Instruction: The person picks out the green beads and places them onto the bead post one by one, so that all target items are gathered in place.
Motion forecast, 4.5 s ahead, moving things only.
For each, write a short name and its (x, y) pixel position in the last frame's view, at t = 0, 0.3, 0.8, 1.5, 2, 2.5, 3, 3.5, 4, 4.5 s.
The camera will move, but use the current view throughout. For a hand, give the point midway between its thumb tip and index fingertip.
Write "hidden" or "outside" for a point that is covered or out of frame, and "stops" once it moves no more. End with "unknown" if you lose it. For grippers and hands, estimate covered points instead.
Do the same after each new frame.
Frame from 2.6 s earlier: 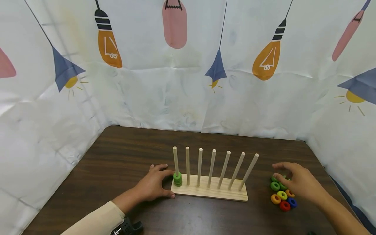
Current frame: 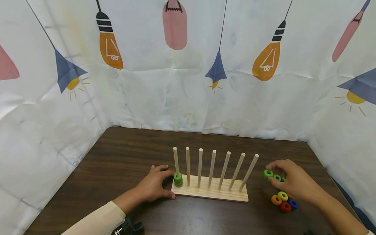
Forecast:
green ring bead: (269, 174) (269, 166) (269, 157) (262, 153) (253, 153) (247, 152) (240, 152) (233, 151) (227, 150) (219, 150)
right hand: (264, 178) (265, 170) (265, 161) (256, 156) (248, 156) (242, 155) (235, 154) (229, 153) (221, 151) (214, 151)

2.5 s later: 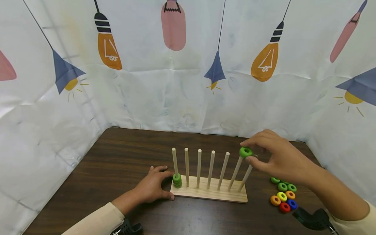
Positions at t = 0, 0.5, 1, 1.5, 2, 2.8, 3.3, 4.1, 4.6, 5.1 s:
green ring bead: (246, 153) (239, 152) (232, 151) (226, 150) (218, 150) (207, 149) (200, 148) (188, 147) (179, 147) (173, 148)
right hand: (240, 155) (234, 155) (228, 154) (220, 152) (213, 152) (202, 150) (194, 150) (180, 149) (171, 148) (165, 150)

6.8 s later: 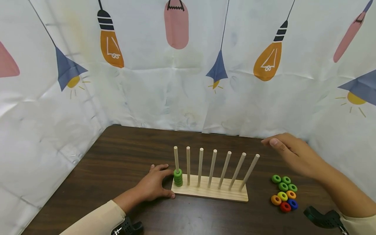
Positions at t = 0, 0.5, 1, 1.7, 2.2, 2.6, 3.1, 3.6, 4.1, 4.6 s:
green ring bead: (276, 179) (276, 179) (276, 179) (275, 179) (272, 173) (273, 165) (273, 159) (272, 155) (270, 153) (267, 153)
right hand: (263, 142) (272, 156) (268, 177) (269, 182) (267, 177) (267, 169) (268, 162) (268, 159) (266, 157) (262, 157)

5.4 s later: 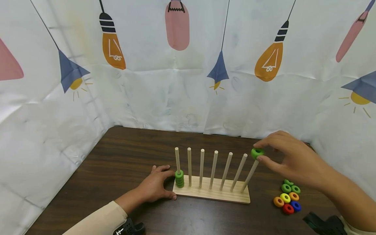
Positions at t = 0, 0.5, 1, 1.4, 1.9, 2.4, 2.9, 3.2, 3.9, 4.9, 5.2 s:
green ring bead: (257, 153) (250, 153) (242, 152) (236, 151) (226, 150) (218, 149) (211, 148) (206, 148) (194, 147) (177, 147) (176, 151)
right hand: (252, 157) (245, 156) (237, 154) (231, 154) (221, 153) (213, 152) (204, 151) (199, 151) (187, 150) (170, 149) (169, 150)

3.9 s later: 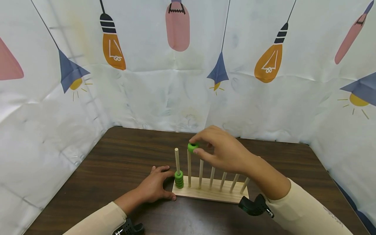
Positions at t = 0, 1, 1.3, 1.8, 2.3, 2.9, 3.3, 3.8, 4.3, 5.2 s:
green ring bead: (193, 148) (176, 148) (176, 151) (178, 170) stops
green ring bead: (288, 183) (288, 183) (288, 183) (288, 183) (288, 183) (288, 183) (288, 183) (288, 183) (286, 183) (278, 177)
right hand: (186, 150) (169, 150) (169, 151) (194, 145) (234, 139) (265, 150) (273, 165) (280, 180) (283, 186) (272, 179)

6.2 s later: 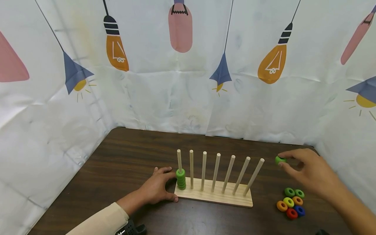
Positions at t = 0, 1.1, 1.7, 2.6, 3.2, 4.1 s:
green ring bead: (280, 160) (273, 159) (265, 158) (248, 156) (240, 155) (230, 153)
right hand: (275, 164) (269, 163) (260, 161) (243, 159) (236, 158) (226, 157)

